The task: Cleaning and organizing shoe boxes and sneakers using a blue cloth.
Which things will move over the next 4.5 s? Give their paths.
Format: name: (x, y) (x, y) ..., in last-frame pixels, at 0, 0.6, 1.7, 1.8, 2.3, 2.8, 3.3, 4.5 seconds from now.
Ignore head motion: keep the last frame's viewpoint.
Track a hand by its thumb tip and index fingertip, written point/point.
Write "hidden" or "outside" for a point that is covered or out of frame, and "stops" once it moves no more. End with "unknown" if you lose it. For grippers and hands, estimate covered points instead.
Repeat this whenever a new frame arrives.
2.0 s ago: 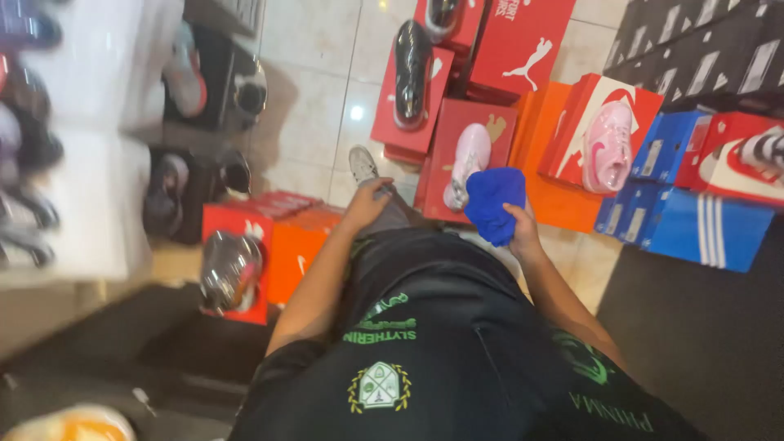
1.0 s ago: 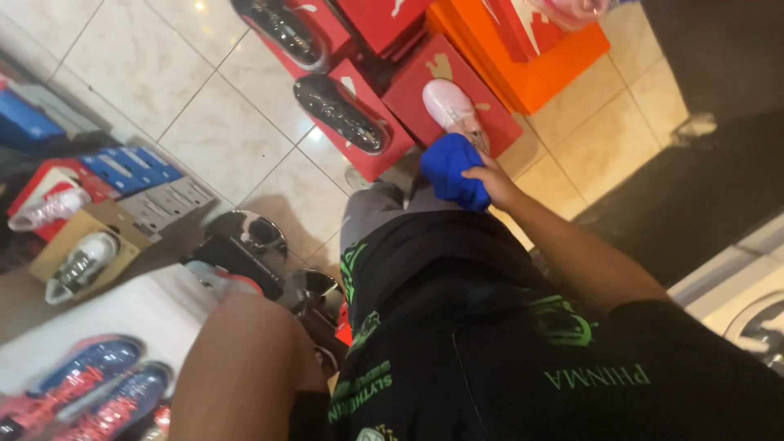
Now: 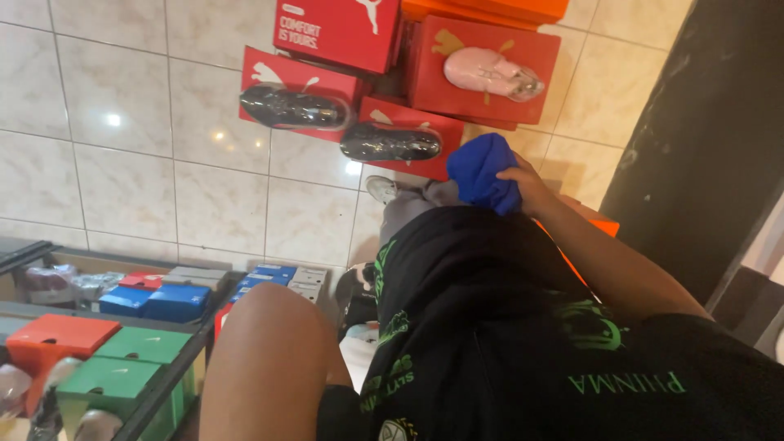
blue cloth: (485, 173) (500, 146) (440, 171) (450, 163) (455, 59) (402, 16) (381, 48) outside
plastic-wrapped black sneaker with orange stripe: (392, 143) (392, 143) (453, 139) (454, 129) (415, 69) (388, 62) (379, 43) outside
left hand: (346, 173)/(325, 167) (421, 103)/(410, 84) (443, 158)/(444, 99) (445, 138)/(448, 83) (372, 46)/outside (337, 16)/outside (325, 15)/outside (336, 33)/outside
right hand: (497, 176)/(495, 151) (506, 145)/(501, 128) (453, 141)/(452, 139) (443, 143)/(451, 130) (434, 107)/(453, 70) (383, 75)/(419, 6) (369, 101)/(406, 31) (328, 45)/outside

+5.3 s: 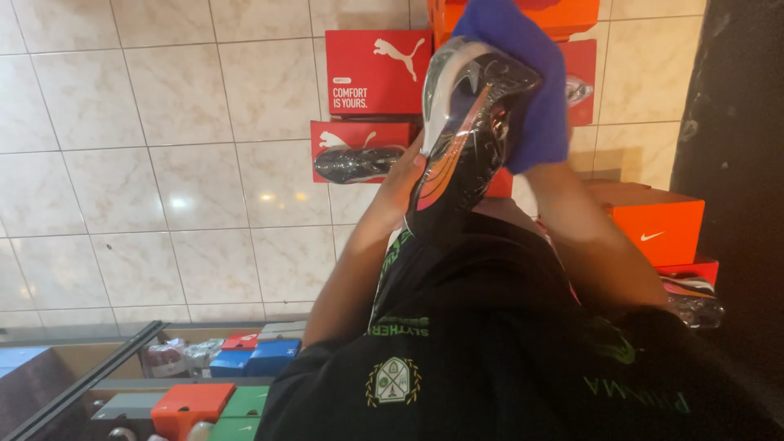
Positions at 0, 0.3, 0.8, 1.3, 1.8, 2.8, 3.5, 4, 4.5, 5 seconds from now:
blue cloth: (535, 80) (542, 66) (639, 9) (639, 70) (656, 149) (490, 147) (410, 182) (473, 207) (518, 178) (498, 176)
plastic-wrapped black sneaker with orange stripe: (468, 132) (496, 113) (579, 103) (614, 30) (575, 91) (460, 78) (369, 64) (370, 81) (361, 90) (352, 100)
red Puma shoe box: (496, 184) (496, 184) (496, 184) (496, 184) (496, 184) (496, 184) (496, 184) (496, 184) (496, 184) (452, 174)
left hand: (426, 153)/(436, 116) (476, 146)/(466, 100) (548, 135)/(525, 89) (585, 133)/(564, 87) (525, 128)/(514, 90) (472, 119)/(428, 85) (377, 94)/(343, 54) (376, 91)/(366, 66) (430, 196)/(412, 182) (427, 191)/(410, 185)
right hand: (514, 134)/(509, 87) (549, 87)/(550, 28) (637, 29)/outside (590, 132)/(637, 64) (662, 154)/(632, 71) (486, 153)/(499, 114) (417, 181)/(422, 179) (475, 211)/(481, 210) (511, 196)/(532, 177) (488, 200)/(501, 169)

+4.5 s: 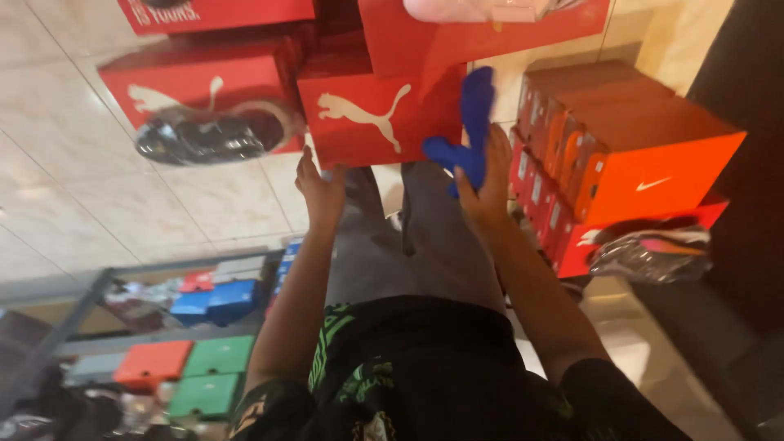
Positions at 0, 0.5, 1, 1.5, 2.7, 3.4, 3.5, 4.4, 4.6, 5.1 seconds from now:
blue cloth: (469, 132) (441, 117) (364, 120) (358, 113) (373, 115) (342, 117) (331, 116) (421, 121) (413, 124) (433, 123)
plastic-wrapped black sneaker with orange stripe: outside (163, 15) stops
red Puma shoe box: (377, 116) (376, 129) (411, 131) (410, 127) (409, 131) (393, 150) stops
left hand: (345, 160)/(316, 139) (343, 145)/(318, 133) (333, 150)/(326, 133) (331, 148)/(321, 129) (333, 156)/(323, 135) (358, 158)/(321, 134) stops
right hand: (459, 164)/(489, 130) (430, 153)/(445, 107) (352, 165)/(335, 132) (350, 158)/(327, 123) (364, 144)/(351, 107) (327, 125)/(332, 95) (311, 128)/(311, 92) (397, 128)/(406, 87) (389, 130)/(403, 96) (413, 122)/(427, 90)

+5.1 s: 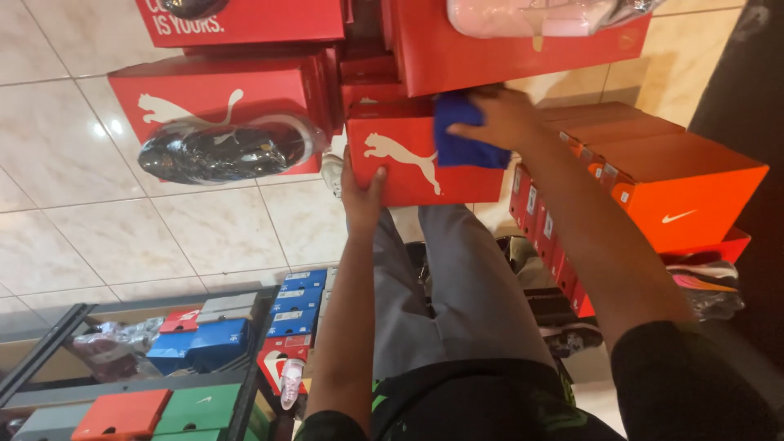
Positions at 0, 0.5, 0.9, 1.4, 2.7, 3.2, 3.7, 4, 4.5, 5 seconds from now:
blue cloth: (466, 132) (437, 154) (395, 136) (431, 153) (414, 197) (382, 212) (455, 196) (383, 122) (370, 122) (351, 94)
red Puma shoe box: (424, 156) (428, 150) (444, 146) (425, 141) (432, 140) (428, 157) (426, 148) (450, 140) (435, 135) (438, 138)
left hand: (384, 166)/(348, 143) (353, 158)/(349, 140) (354, 161)/(352, 143) (366, 150)/(343, 134) (375, 154)/(349, 135) (377, 166)/(348, 146) (361, 168)/(345, 153) (414, 178)/(412, 161) (371, 121)/(352, 117) (359, 107)/(344, 90)
right hand: (445, 130)/(459, 99) (419, 201)/(407, 167) (384, 181)/(365, 146) (405, 192)/(404, 155) (398, 166)/(402, 166) (360, 187)/(369, 184) (436, 236)/(463, 201) (417, 157)/(406, 131) (463, 158)/(491, 94) (463, 159)/(488, 94)

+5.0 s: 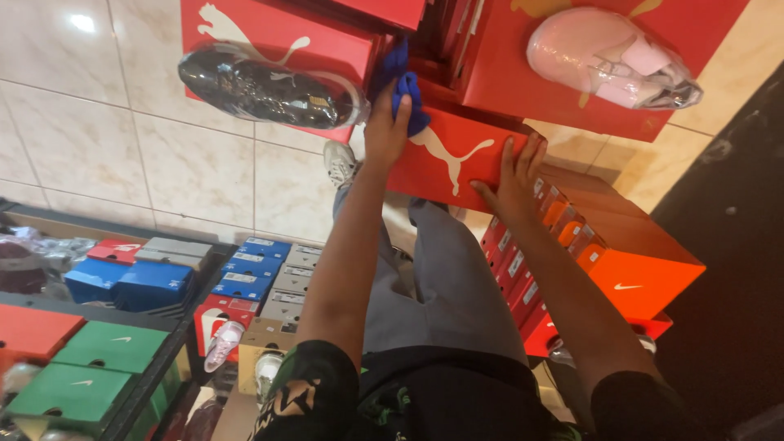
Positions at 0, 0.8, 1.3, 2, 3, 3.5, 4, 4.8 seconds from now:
blue cloth: (399, 88) (399, 181) (488, 99) (478, 70) (474, 89) (474, 53) (464, 64) (517, 124)
red Puma shoe box: (456, 157) (485, 153) (506, 130) (518, 136) (503, 132) (505, 132) (498, 137) (473, 126)
left hand: (403, 102)/(393, 83) (371, 187)/(368, 183) (554, 141)/(541, 104) (529, 101)/(510, 59) (532, 125)/(520, 86) (523, 77)/(506, 39) (509, 110)/(496, 61) (532, 166)/(555, 150)
right hand: (469, 182)/(510, 137) (598, 173)/(559, 147) (583, 160)/(591, 137) (591, 148)/(586, 132) (584, 164)/(575, 139) (577, 159)/(570, 142) (582, 158)/(576, 141) (567, 172)/(562, 142)

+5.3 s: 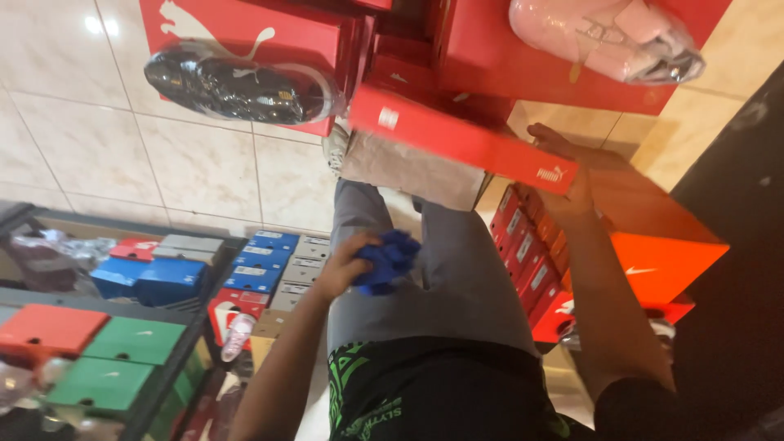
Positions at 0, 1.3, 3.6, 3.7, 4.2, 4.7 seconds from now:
blue cloth: (387, 261) (423, 245) (582, 209) (552, 215) (483, 193) (462, 144)
red Puma shoe box: (443, 145) (445, 190) (588, 139) stops
left hand: (371, 261)/(381, 247) (437, 214)/(417, 185) (574, 176)/(574, 184) (557, 179)/(557, 184) (447, 198)/(443, 184) (390, 139)/(374, 117)
right hand: (530, 171)/(534, 143) (588, 183)/(588, 162) (687, 167)/(696, 147) (657, 208)/(661, 184) (483, 212)/(499, 188) (445, 164)/(437, 140)

